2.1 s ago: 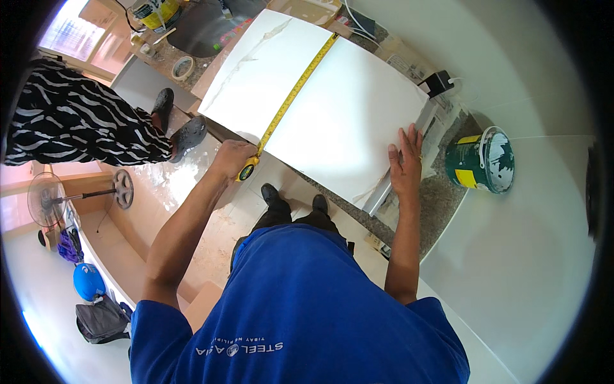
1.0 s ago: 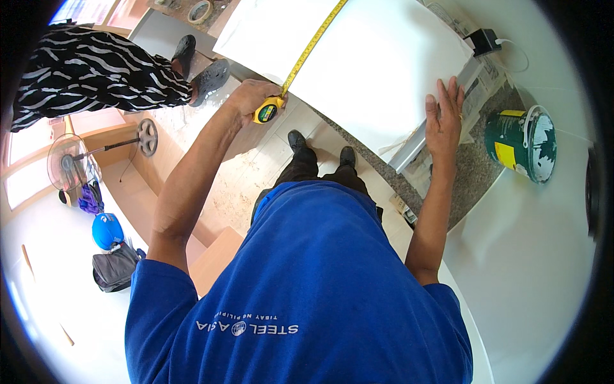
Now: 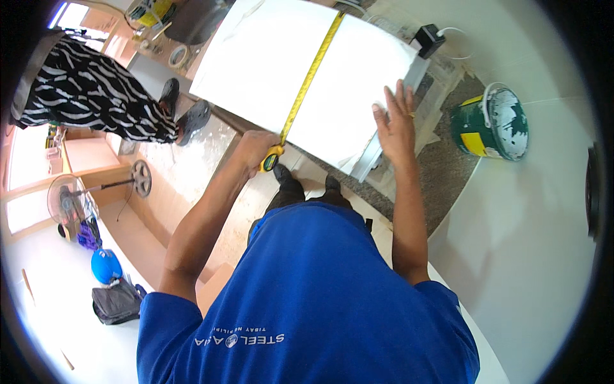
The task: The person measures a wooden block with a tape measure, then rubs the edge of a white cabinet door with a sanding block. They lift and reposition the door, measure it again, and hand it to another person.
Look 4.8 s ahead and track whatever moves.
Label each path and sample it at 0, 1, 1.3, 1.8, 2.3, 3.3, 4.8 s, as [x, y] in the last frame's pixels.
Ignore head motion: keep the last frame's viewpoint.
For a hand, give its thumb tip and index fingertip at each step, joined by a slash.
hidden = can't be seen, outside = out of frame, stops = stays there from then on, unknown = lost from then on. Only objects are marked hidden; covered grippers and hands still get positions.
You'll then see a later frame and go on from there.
yellow tape measure: [272, 158] [264, 153] [264, 154] [329, 181] [402, 165] [409, 170] hidden
white cabinet door: [309, 82] [309, 82] [309, 82] [309, 82] [309, 82] [309, 82] [232, 92]
left hand: [278, 142]/[279, 146] [274, 134]/[277, 138] [274, 137]/[277, 139] [342, 151]/[344, 152] [414, 122]/[397, 119] [365, 153]/[372, 152] [141, 116]/[140, 114]

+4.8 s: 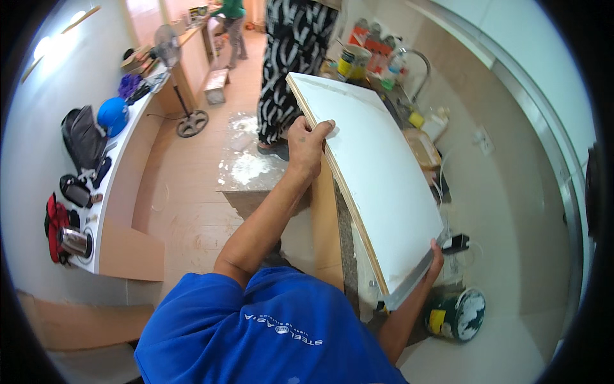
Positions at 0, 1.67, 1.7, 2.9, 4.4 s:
white cabinet door: [374, 178] [193, 252] [192, 254] [193, 141] [187, 117]
left hand: [328, 125]/[324, 121] [150, 262]/[149, 264] [151, 266]/[151, 269] [180, 128]/[172, 130] [183, 134]/[178, 134]
right hand: [434, 241]/[425, 230] [242, 222]/[244, 226] [240, 223]/[242, 227] [229, 170]/[225, 180] [195, 102]/[184, 81]

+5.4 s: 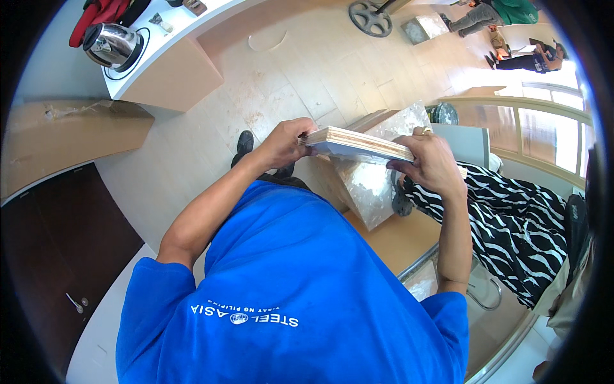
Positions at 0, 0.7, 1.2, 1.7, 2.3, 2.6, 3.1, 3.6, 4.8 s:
white cabinet door: [357, 149] [357, 171] [349, 180] [353, 163] [366, 141] [367, 142] [377, 158] [377, 160] [365, 146]
left hand: [316, 152]/[315, 139] [284, 167]/[283, 135] [305, 186]/[292, 147] [311, 167]/[295, 134] [339, 147]/[317, 106] [335, 152]/[314, 110] [326, 108]/[331, 92] [322, 100]/[325, 109] [283, 93]/[308, 97]
right hand: [395, 167]/[399, 148] [394, 198]/[390, 170] [394, 211]/[384, 180] [384, 189]/[388, 166] [397, 148]/[403, 128] [391, 156]/[397, 135] [375, 163]/[384, 146] [400, 171]/[412, 151] [406, 171]/[393, 157]

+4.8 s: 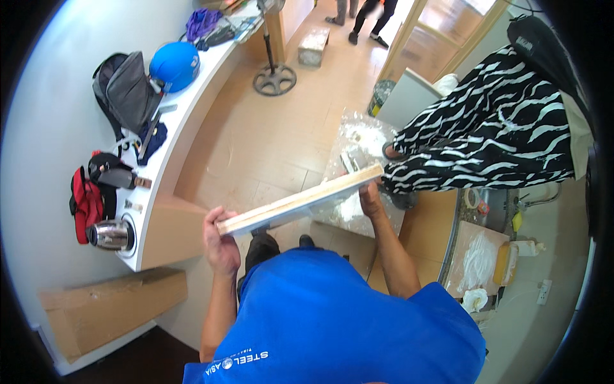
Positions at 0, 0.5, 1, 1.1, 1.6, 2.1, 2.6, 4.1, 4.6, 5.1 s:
white cabinet door: [299, 204] [234, 152] [204, 69] [217, 54] outside outside outside outside outside outside
left hand: [202, 229]/[225, 214] [196, 187]/[208, 186] [174, 92]/[188, 104] [183, 76]/[196, 88] [216, 34]/[235, 33] [262, 1]/[276, 2] outside outside outside [350, 21]/[352, 24]
right hand: [360, 186]/[350, 180] [320, 163]/[320, 161] [305, 125]/[310, 127] [308, 118]/[317, 118] [331, 53]/[331, 59] [344, 31]/[344, 42] [361, 21]/[369, 34] [395, 11]/[393, 20] [369, 11]/[373, 15] outside

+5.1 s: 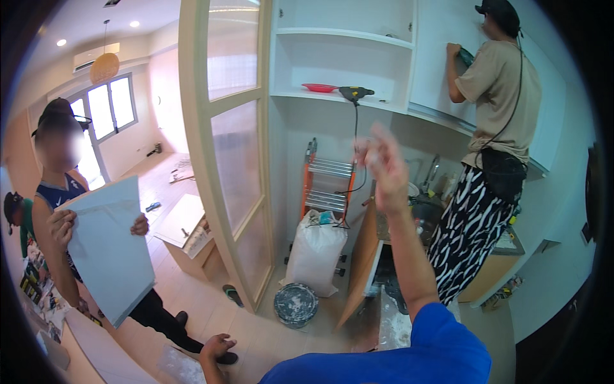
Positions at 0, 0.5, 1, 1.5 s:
left hand: [233, 342]/[226, 338] [308, 343]/[303, 338] [318, 366]/[320, 365] [326, 356]/[319, 359]
right hand: [370, 156]/[373, 126] [315, 326]/[302, 312] [340, 352]/[342, 353] [353, 342]/[354, 344]

